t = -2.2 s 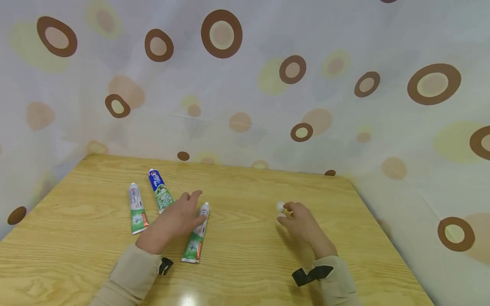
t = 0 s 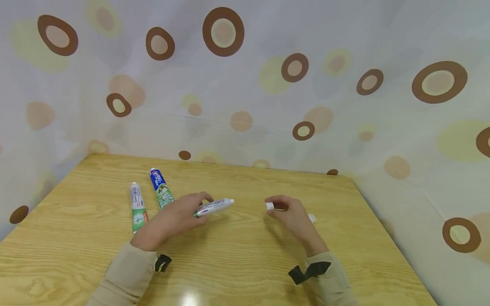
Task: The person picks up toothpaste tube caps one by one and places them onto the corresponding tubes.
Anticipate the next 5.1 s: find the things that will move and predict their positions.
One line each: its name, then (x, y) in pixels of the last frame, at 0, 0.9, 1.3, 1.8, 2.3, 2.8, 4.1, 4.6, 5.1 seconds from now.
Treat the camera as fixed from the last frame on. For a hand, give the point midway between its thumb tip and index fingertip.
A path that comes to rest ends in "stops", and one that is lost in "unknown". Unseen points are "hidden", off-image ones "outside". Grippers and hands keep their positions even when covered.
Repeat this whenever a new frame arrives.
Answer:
white and green toothpaste tube: (205, 210) (220, 202) (220, 203) (221, 206) stops
white toothpaste cap: (269, 207) (253, 207) (255, 203) (251, 206) stops
left hand: (218, 207) (229, 201) (229, 202) (231, 207) stops
right hand: (271, 204) (258, 201) stops

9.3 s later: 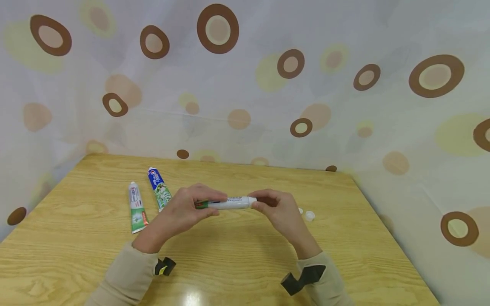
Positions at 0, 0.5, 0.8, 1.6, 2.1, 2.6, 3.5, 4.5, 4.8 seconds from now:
white and green toothpaste tube: (222, 203) (222, 203) (223, 202) (233, 191) (234, 191) (233, 196) (229, 204) stops
black toothpaste tube: hidden hidden hidden hidden (151, 234) (151, 234) (151, 234) (151, 234) (161, 229)
white toothpaste cap: (253, 201) (252, 200) (254, 199) (258, 192) (259, 192) (257, 197) (256, 202) stops
left hand: (231, 205) (231, 204) (230, 203) (236, 190) (238, 190) (239, 194) (235, 192) (197, 194) (194, 204)
right hand: (255, 199) (255, 197) (257, 196) (261, 188) (262, 188) (262, 193) (272, 188) (284, 193) (282, 197)

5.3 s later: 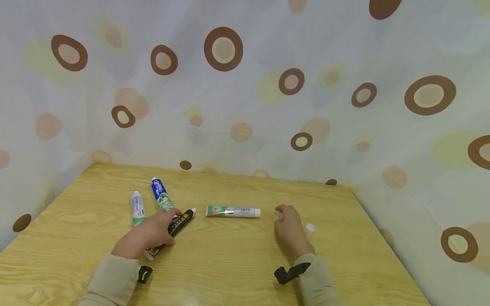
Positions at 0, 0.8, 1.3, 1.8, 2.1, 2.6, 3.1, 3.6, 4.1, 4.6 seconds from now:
black toothpaste tube: (171, 231) (177, 223) (178, 213) (190, 205) (204, 206) (216, 207) (220, 208) (213, 210) (216, 213) (215, 214)
white toothpaste cap: (279, 216) (281, 216) (278, 209) (273, 205) (269, 206) (261, 206) (255, 210) (253, 211) (254, 214) (254, 216)
left hand: (187, 225) (191, 219) (194, 208) (204, 205) (220, 205) (231, 208) (229, 210) (227, 212) (230, 215) (229, 216)
right hand: (282, 211) (283, 210) (279, 203) (274, 201) (269, 201) (263, 201) (259, 204) (257, 206) (257, 207) (258, 210)

